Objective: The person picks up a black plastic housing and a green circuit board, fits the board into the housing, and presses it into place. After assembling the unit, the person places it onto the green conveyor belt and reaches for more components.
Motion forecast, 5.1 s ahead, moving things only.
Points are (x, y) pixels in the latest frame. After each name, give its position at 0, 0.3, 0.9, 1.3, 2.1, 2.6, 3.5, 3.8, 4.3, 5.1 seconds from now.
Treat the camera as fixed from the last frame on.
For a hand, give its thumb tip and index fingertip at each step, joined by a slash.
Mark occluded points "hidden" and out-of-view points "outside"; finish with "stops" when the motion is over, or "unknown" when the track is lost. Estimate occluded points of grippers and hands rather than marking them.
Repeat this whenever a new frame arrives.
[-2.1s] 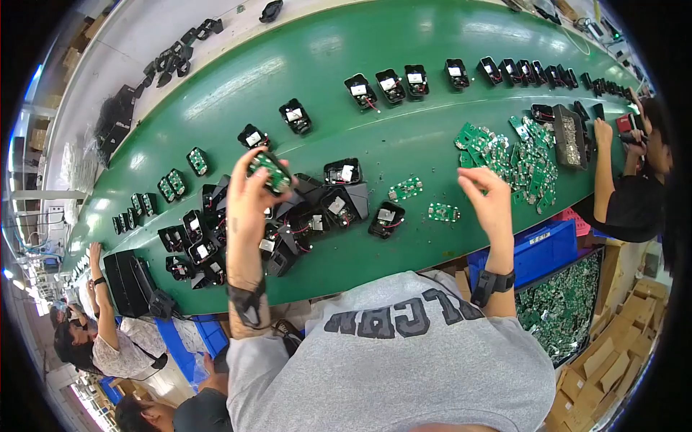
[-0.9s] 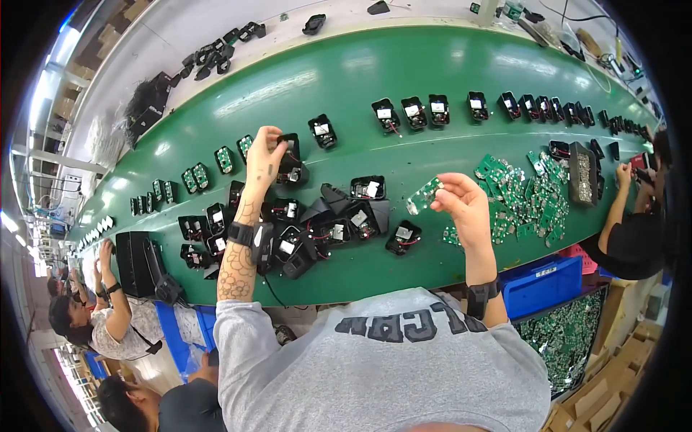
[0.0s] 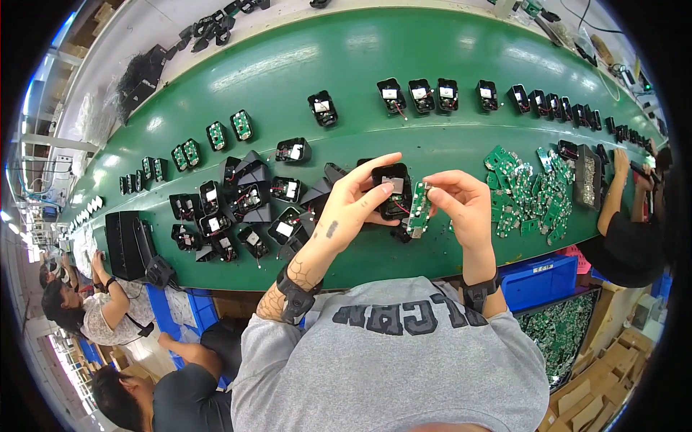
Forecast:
black plastic housing: (393, 190) (404, 195) (401, 194) (392, 189) (382, 200) (382, 198) (400, 214) (393, 208) (399, 198) (416, 203)
green circuit board: (418, 210) (414, 204) (418, 205) (413, 193) (406, 184) (409, 184) (425, 197) (417, 201) (422, 200) (417, 202)
left hand: (391, 186)/(397, 158) (405, 202)/(410, 166) (410, 205)/(407, 167) (410, 200)/(400, 163) (402, 198)/(383, 179) (407, 198)/(384, 177) (411, 216)/(411, 196) (408, 214)/(401, 189) (407, 212)/(412, 181) (416, 212)/(404, 159)
right hand: (429, 192)/(425, 180) (425, 193)/(425, 176) (437, 192)/(440, 184) (426, 205)/(426, 188) (415, 200)/(410, 190) (419, 193)/(422, 180) (417, 212)/(418, 205) (417, 209)/(422, 191) (430, 189)/(428, 185) (418, 199)/(415, 170)

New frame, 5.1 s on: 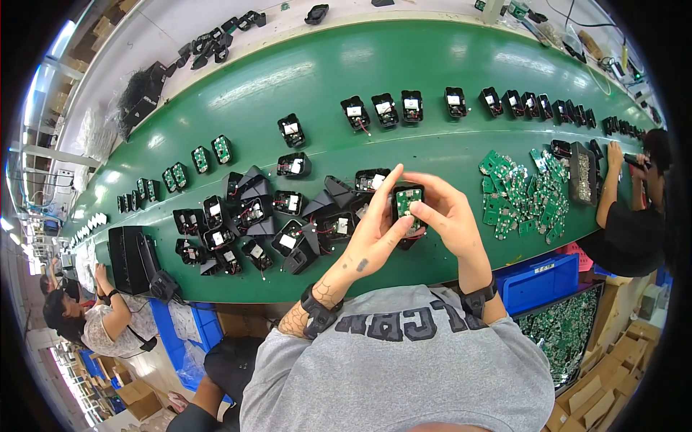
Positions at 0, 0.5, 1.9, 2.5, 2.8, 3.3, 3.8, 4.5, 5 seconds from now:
black plastic housing: (408, 207) (420, 199) (270, 127) stops
green circuit board: (409, 206) (418, 199) (271, 125) stops
black plastic housing: (291, 131) (291, 131) (314, 131) (408, 179) (414, 183) (416, 183) (421, 178) stops
green circuit board: hidden hidden hidden (461, 171) (443, 178) (438, 180) stops
left hand: (412, 218)/(398, 167) (412, 215)/(406, 172) (320, 134)/(313, 122) (418, 191)/(405, 151) (424, 196)/(419, 157) (429, 196)/(424, 157) (435, 195)/(422, 153) (433, 191)/(427, 161) (432, 188)/(424, 157)
right hand: (413, 206)/(409, 177) (412, 207)/(410, 179) (460, 154)/(464, 143) (470, 173)/(465, 158) (454, 185)/(455, 175) (446, 196)/(455, 180) (446, 197)/(455, 184) (449, 194)/(453, 186) (458, 190)/(461, 176)

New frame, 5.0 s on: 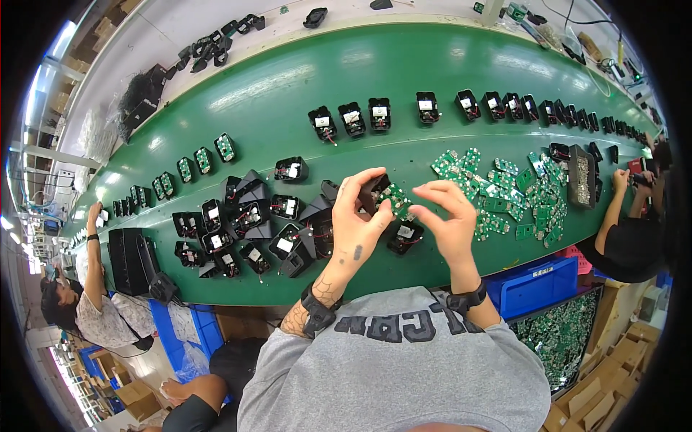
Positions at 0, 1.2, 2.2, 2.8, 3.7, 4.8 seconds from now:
black plastic housing: (375, 194) (385, 217) (393, 199) (399, 194) (413, 191) (428, 205)
green circuit board: (395, 201) (408, 201) (420, 199) (421, 209) (417, 195) (428, 208)
left hand: (386, 204)/(378, 172) (398, 211)/(395, 205) (400, 210)/(385, 177) (410, 219)/(405, 166) (402, 202)/(402, 159) (422, 226)/(421, 176)
right hand: (416, 206)/(419, 192) (407, 211)/(407, 212) (422, 202)/(421, 196) (429, 200)/(423, 196) (420, 200)/(425, 189) (421, 214)/(416, 179)

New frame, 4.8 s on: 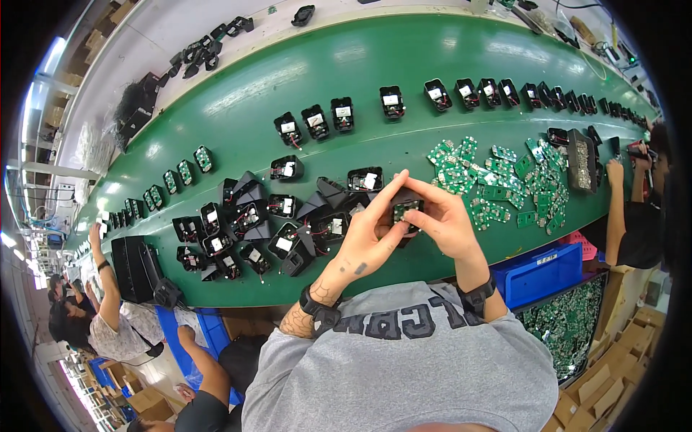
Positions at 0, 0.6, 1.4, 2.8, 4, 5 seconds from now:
black plastic housing: (405, 208) (286, 129) (232, 140) stops
green circuit board: (405, 212) (283, 127) (232, 138) stops
black plastic housing: (288, 130) (288, 130) (285, 132) (375, 169) (380, 175) (377, 180)
green circuit board: hidden hidden (417, 173) (411, 188) (393, 182) (394, 174)
left hand: (407, 228)/(404, 175) (285, 141)/(274, 119) (287, 126)/(277, 119) (375, 164)/(375, 155) (387, 182)/(377, 161) (389, 180)/(368, 165)
right hand: (405, 216)/(399, 178) (454, 158)/(458, 146) (428, 177)/(426, 161) (409, 193)/(407, 185) (414, 205)/(412, 190) (413, 186)/(414, 174)

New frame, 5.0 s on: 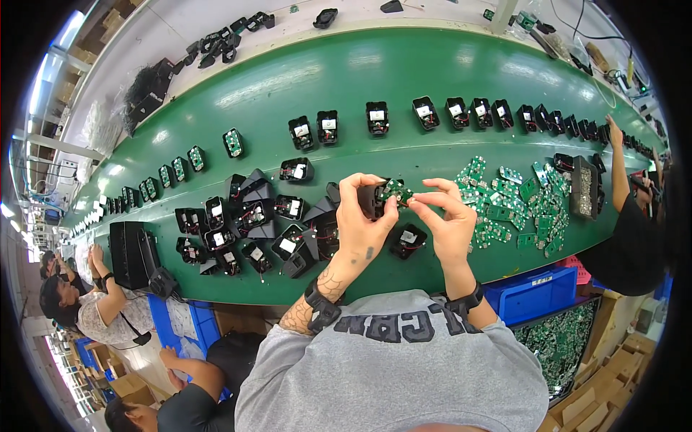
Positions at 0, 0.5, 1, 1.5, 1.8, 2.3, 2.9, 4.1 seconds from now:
black plastic housing: (376, 199) (386, 205) (391, 208) (385, 205) (396, 207) (405, 200) (409, 210) (249, 140)
green circuit board: (396, 193) (407, 198) (411, 199) (407, 214) (414, 207) (407, 199) (411, 209) (249, 139)
black plastic housing: (301, 133) (301, 133) (301, 133) (301, 133) (301, 133) (301, 133) (301, 133) (286, 127)
left hand: (390, 198)/(371, 182) (400, 206)/(377, 190) (399, 214)/(386, 193) (399, 216)/(379, 188) (403, 229)/(401, 195) (403, 213)/(402, 177) (402, 219)/(408, 196) (296, 135)/(288, 118)
right hand: (414, 207)/(416, 195) (409, 212)/(413, 208) (406, 214)/(411, 208) (411, 201)/(411, 190) (422, 193)/(419, 187) (413, 198)/(418, 188) (400, 215)/(397, 186) (469, 176)/(466, 167)

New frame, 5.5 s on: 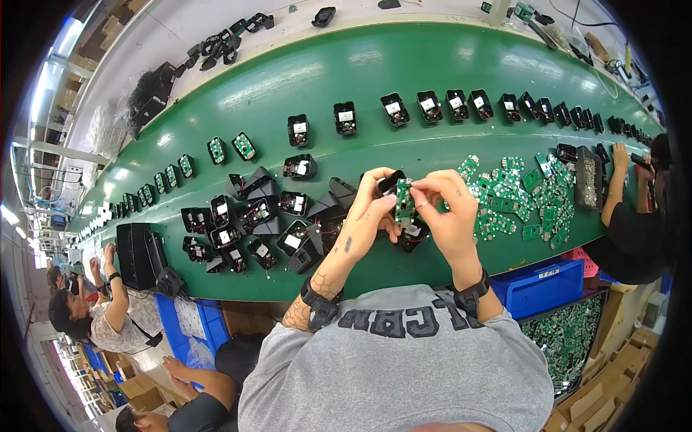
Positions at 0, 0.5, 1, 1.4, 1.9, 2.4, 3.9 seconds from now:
black plastic housing: (391, 189) (388, 190) (385, 189) (384, 201) (394, 204) (389, 209) (405, 193)
left hand: (394, 198)/(390, 174) (399, 206)/(392, 175) (401, 201)/(383, 172) (397, 199)/(386, 177) (401, 208)/(403, 184) (399, 217)/(404, 191) (403, 198)/(409, 171)
right hand: (418, 196)/(418, 184) (419, 196)/(417, 186) (419, 194)/(418, 183) (409, 208)/(409, 201) (410, 211)/(413, 205) (410, 210)/(410, 206) (425, 198)/(428, 188)

